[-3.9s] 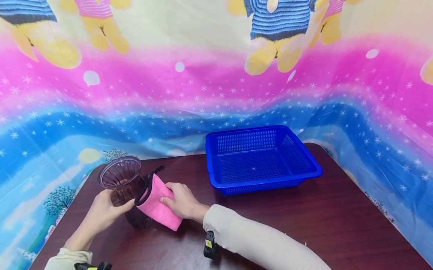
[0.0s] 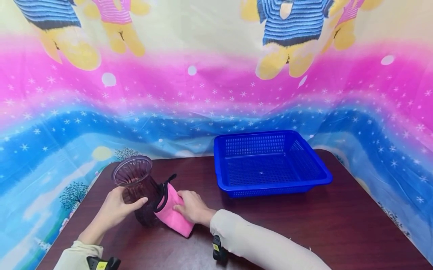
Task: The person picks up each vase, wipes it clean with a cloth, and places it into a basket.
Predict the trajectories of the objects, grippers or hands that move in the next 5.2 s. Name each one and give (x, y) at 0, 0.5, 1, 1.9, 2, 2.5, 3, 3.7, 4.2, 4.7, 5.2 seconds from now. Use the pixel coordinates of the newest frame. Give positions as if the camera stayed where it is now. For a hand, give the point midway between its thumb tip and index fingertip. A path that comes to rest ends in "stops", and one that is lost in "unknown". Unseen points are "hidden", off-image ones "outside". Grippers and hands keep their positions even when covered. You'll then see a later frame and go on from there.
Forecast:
pink cloth with black trim: (173, 211) (173, 211) (173, 212) (171, 209) (170, 207) (165, 201) (160, 196) (160, 196) (161, 198) (164, 201) (170, 209)
right hand: (176, 204) (176, 205) (175, 205) (173, 202) (172, 200) (169, 195) (165, 189) (162, 191) (163, 192) (166, 195) (172, 202)

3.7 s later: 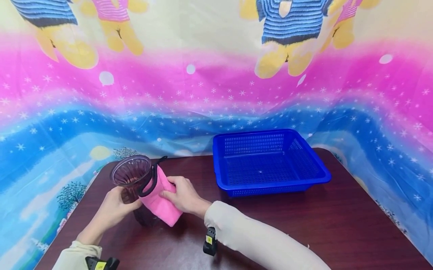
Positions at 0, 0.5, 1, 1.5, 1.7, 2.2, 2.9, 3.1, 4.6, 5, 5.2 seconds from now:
pink cloth with black trim: (159, 196) (160, 198) (163, 201) (169, 208) (170, 210) (172, 210) (172, 211) (172, 211) (158, 195) stops
right hand: (161, 190) (162, 191) (165, 195) (171, 202) (172, 203) (174, 207) (173, 206) (173, 206) (161, 188) stops

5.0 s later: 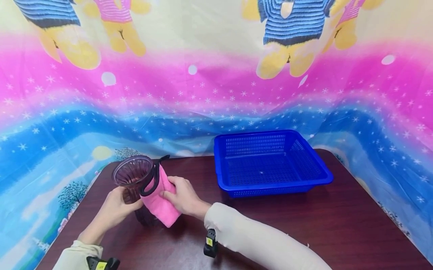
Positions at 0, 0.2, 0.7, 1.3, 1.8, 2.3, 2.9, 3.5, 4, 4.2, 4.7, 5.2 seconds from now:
pink cloth with black trim: (159, 195) (160, 196) (165, 204) (170, 209) (171, 211) (171, 212) (167, 208) (160, 199) (158, 197) (159, 197) (162, 200) (167, 206)
right hand: (162, 189) (163, 191) (167, 198) (171, 203) (173, 206) (173, 207) (170, 202) (163, 193) (161, 190) (162, 191) (165, 195) (169, 201)

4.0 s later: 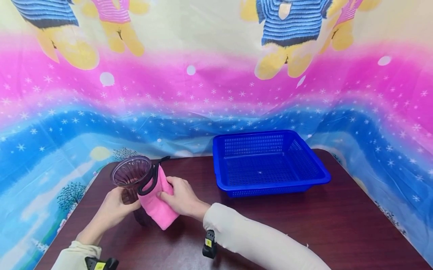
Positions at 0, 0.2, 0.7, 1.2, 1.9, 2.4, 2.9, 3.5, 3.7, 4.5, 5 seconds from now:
pink cloth with black trim: (157, 197) (158, 197) (161, 200) (166, 206) (169, 211) stops
left hand: (142, 193) (142, 193) (141, 193) (143, 193) (143, 193) (144, 193) (143, 192) (141, 189) (141, 187) stops
right hand: (160, 191) (161, 191) (164, 195) (168, 201) (171, 204) stops

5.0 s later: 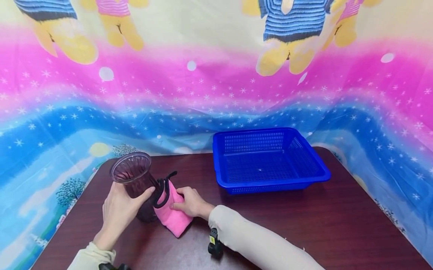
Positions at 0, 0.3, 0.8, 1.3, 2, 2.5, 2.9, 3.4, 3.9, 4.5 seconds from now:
pink cloth with black trim: (171, 208) (171, 209) (171, 208) (172, 209) (172, 209) (172, 209) (172, 207) (168, 199) (164, 192) (162, 187)
right hand: (172, 203) (172, 204) (172, 204) (173, 204) (173, 204) (173, 204) (174, 203) (169, 196) (165, 188) (161, 184)

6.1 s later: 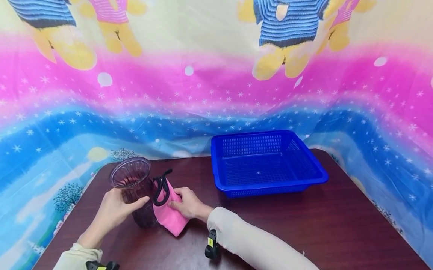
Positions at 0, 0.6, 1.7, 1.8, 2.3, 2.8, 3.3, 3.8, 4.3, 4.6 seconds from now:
pink cloth with black trim: (169, 207) (171, 210) (168, 207) (167, 206) (163, 200) (160, 196) (160, 196) (162, 199) (166, 204) (169, 208)
right hand: (169, 203) (171, 206) (169, 203) (168, 202) (163, 195) (160, 191) (160, 191) (161, 193) (165, 199) (168, 203)

